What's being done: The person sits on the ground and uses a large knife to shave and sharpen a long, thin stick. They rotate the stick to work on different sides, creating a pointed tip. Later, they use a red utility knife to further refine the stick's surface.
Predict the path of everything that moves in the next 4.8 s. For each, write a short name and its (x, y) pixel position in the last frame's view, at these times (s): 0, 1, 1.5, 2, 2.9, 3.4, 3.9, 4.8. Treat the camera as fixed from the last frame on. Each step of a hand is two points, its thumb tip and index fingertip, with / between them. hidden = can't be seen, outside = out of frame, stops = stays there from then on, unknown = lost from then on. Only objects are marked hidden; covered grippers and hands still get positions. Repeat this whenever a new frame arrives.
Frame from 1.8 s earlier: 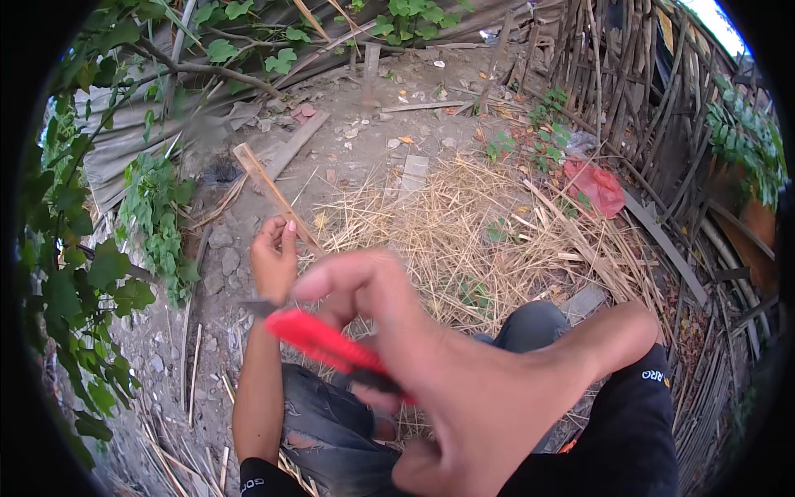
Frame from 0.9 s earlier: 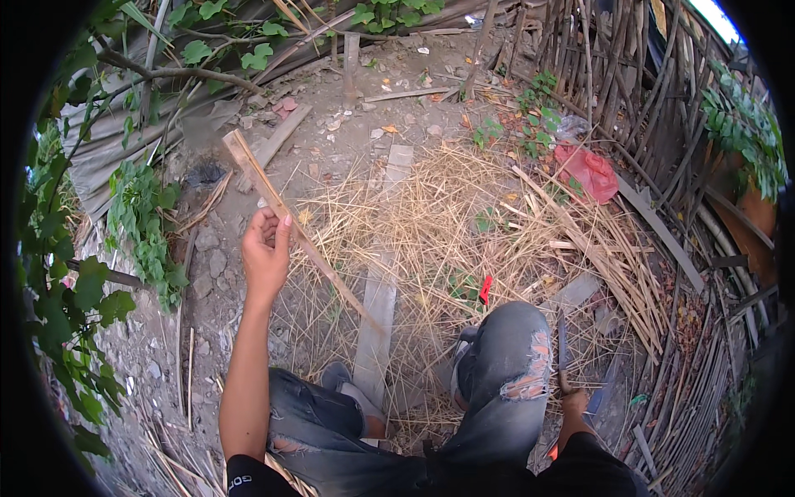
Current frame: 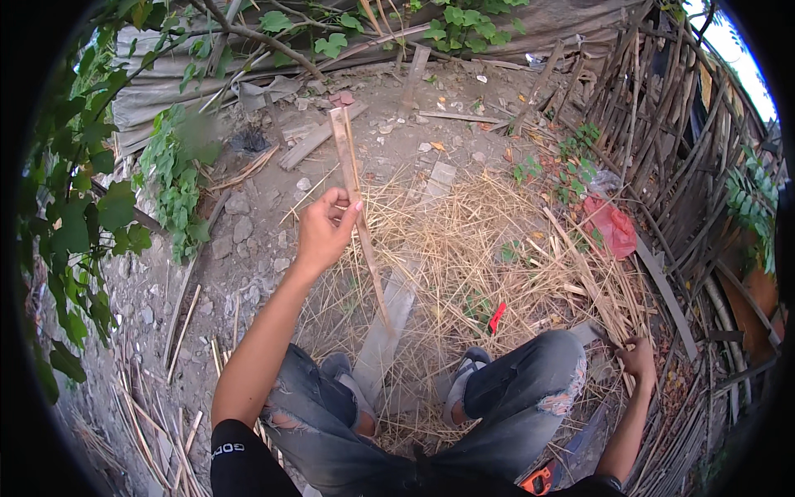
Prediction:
long thin bamboo stick: (361, 226) (365, 226) (371, 227) (363, 232) (371, 232) (349, 232) (343, 232) (337, 235)
large knife with wooden handle: (611, 344) (400, 175) (401, 194) (379, 277) (388, 295) (388, 253) (371, 291) (509, 194)
left hand: (357, 204)/(352, 205) (368, 207)/(360, 208) (371, 208)/(363, 205) (358, 209)/(353, 207) (364, 220)/(358, 217) (341, 211)/(335, 207) (339, 211)/(333, 208) (318, 153)/(313, 149)
right hand: (618, 351)/(629, 339) (438, 226)/(429, 184) (423, 239)/(420, 203) (391, 313)/(389, 287) (394, 331)/(396, 305) (408, 292)/(406, 268) (385, 331)/(385, 310) (505, 249)/(488, 206)

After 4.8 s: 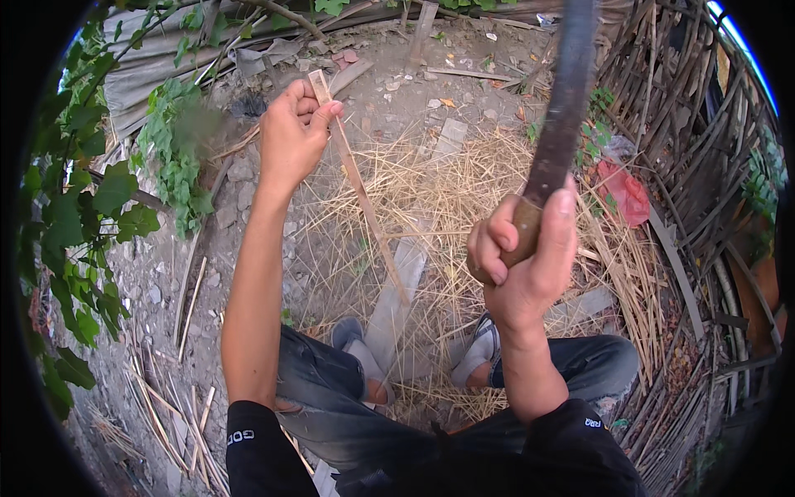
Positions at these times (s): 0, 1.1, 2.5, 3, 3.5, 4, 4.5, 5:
long thin bamboo stick: (359, 189) (374, 198) (366, 179) (359, 187) (355, 194) (364, 201) (374, 173) (391, 173)
large knife with wooden handle: (555, 149) (431, 328) (499, 168) (504, 188) (540, 186) (554, 188) (466, 229) (417, 260)
left hand: (337, 101)/(331, 97) (345, 107)/(339, 101) (348, 99)/(344, 87) (333, 111)/(333, 104) (326, 117)/(322, 114) (349, 119)/(343, 113) (354, 106)/(349, 100) (373, 104)/(374, 95)
right hand: (551, 209)/(529, 161) (434, 339)/(430, 347) (489, 244)/(473, 211) (507, 242)/(479, 252) (534, 254)/(505, 225) (554, 246)/(534, 199) (487, 259)/(471, 274) (435, 288)/(427, 286)

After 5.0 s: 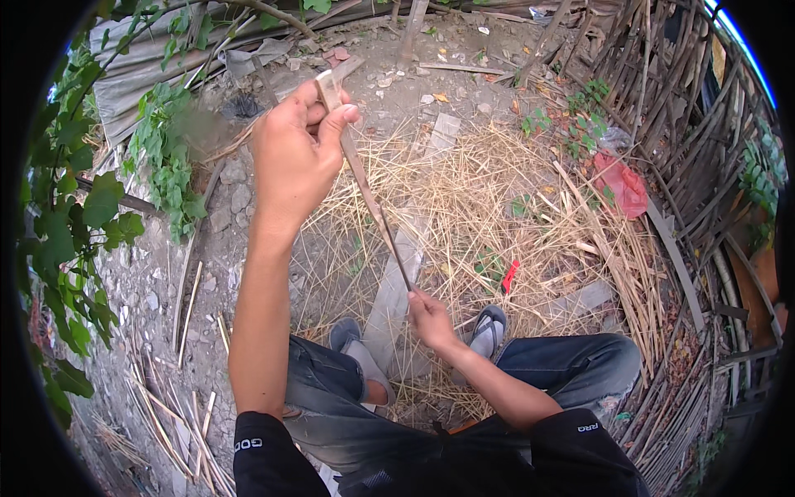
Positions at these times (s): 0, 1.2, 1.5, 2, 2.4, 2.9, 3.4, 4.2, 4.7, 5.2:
long thin bamboo stick: (361, 180) (363, 172) (342, 180) (353, 179) (355, 172) (353, 175) (367, 180) (340, 200) (316, 196) (323, 181)
large knife with wooden handle: (400, 263) (421, 292) (447, 175) (416, 200) (404, 274) (409, 289) (414, 297) (429, 288) (423, 259) (367, 252)
left hand: (338, 111)/(339, 101) (331, 103)/(331, 96) (322, 107)/(322, 100) (345, 107)/(342, 98) (344, 102)/(343, 94) (344, 100)/(343, 93) (352, 108)/(350, 100) (325, 121)/(322, 115) (256, 117)/(286, 114) (269, 102)/(293, 104)
right hand: (420, 291)/(412, 289) (415, 306)/(410, 308) (456, 219)/(434, 212) (430, 235)/(407, 248) (415, 293)/(407, 311) (418, 303)/(412, 321) (423, 304)/(418, 316) (430, 310)/(425, 323) (430, 290)/(416, 301) (388, 297)/(379, 285)

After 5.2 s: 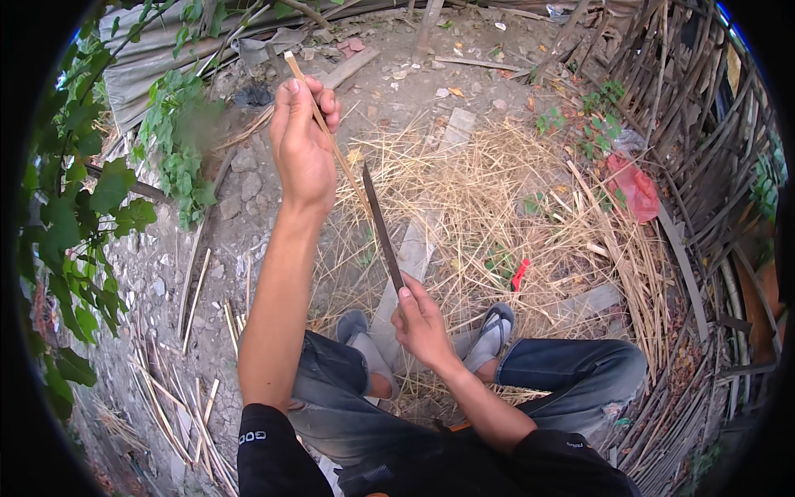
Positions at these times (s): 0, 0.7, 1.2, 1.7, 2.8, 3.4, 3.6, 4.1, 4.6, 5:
long thin bamboo stick: (347, 168) (330, 95) (373, 178) (374, 174) (350, 93) (357, 172) (342, 167) (340, 173) (357, 170) (343, 92)
large knife with wooden handle: (385, 242) (407, 235) (414, 236) (411, 244) (398, 256) (420, 290) (462, 222) (450, 208) (450, 234) (397, 265)
left hand: (293, 84)/(318, 87) (292, 86)/(337, 111) (287, 83)/(336, 93) (278, 91)/(333, 92) (299, 83)/(350, 90) (272, 88)/(326, 90) (250, 98)/(303, 101) (259, 97)/(314, 105) (283, 91)/(341, 97) (279, 98)/(335, 96)
right hand: (404, 290)/(395, 276) (428, 257)/(422, 238) (427, 265)/(424, 244) (424, 281)/(425, 257) (442, 297)/(449, 271) (431, 306)/(431, 290) (478, 255)/(484, 231) (465, 245)/(467, 218) (464, 270)/(468, 248) (445, 300)/(457, 275)

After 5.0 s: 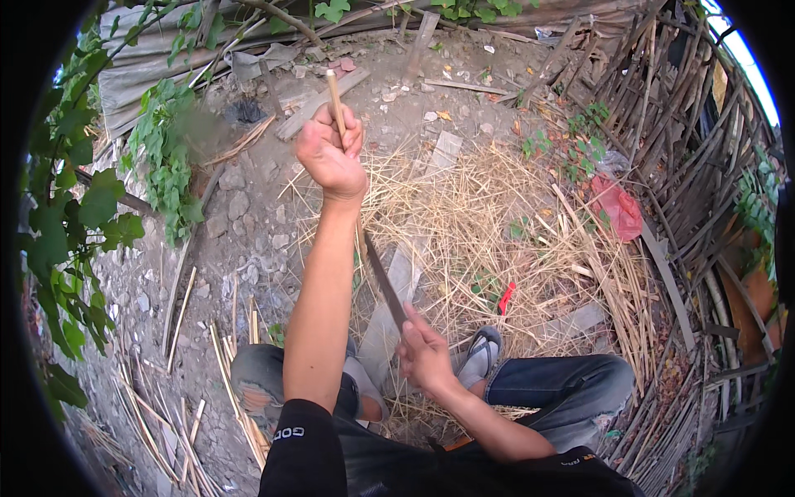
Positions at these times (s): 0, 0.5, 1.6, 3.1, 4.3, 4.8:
long thin bamboo stick: (340, 122) (348, 212) (371, 203) (375, 208) (347, 205) (358, 205)
large knife with wooden handle: (389, 294) (521, 192) (421, 298) (432, 286) (577, 179) (635, 239)
left hand: (276, 125)/(332, 125) (296, 99)/(323, 121) (311, 103)/(355, 113) (303, 107)/(350, 108) (272, 125)/(322, 123) (289, 126)/(337, 126)
right hand: (437, 328)/(448, 303) (530, 240)/(536, 192) (439, 308)/(441, 287) (443, 298)/(444, 280) (562, 247)/(571, 199) (563, 284)/(583, 240)

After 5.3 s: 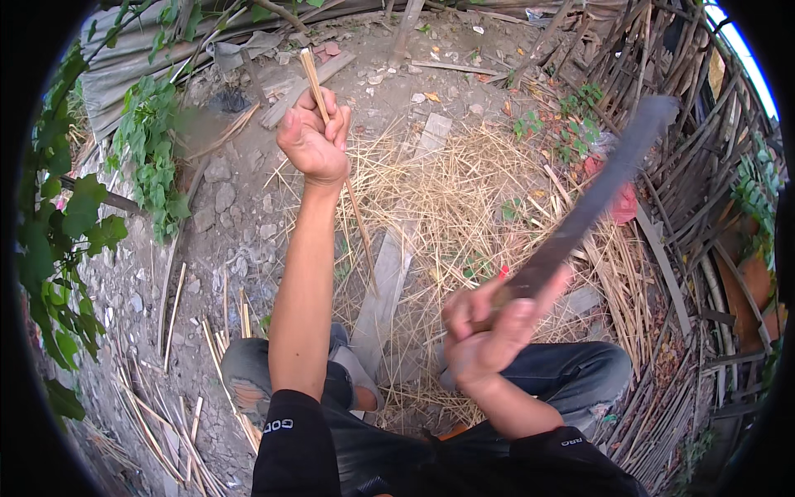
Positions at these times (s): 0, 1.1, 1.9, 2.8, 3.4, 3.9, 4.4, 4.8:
long thin bamboo stick: (350, 191) (320, 207) (342, 203) (369, 206) (370, 208) (370, 199) (364, 221) (372, 210)
large knife with wooden handle: (571, 230) (415, 320) (416, 289) (556, 213) (401, 281) (400, 282) (392, 283) (538, 211)
left hand: (274, 112)/(330, 110) (236, 121)/(302, 134) (272, 101)/(307, 125) (312, 97)/(338, 122) (309, 108)/(347, 118) (302, 101)/(338, 108) (320, 87)/(342, 110) (321, 88)/(342, 109)
right hand: (506, 278)/(515, 233) (424, 347)/(426, 326) (414, 316)/(419, 298) (479, 291)/(500, 243) (412, 309)/(413, 286) (420, 309)/(426, 286) (408, 308)/(409, 287) (466, 296)/(481, 253)

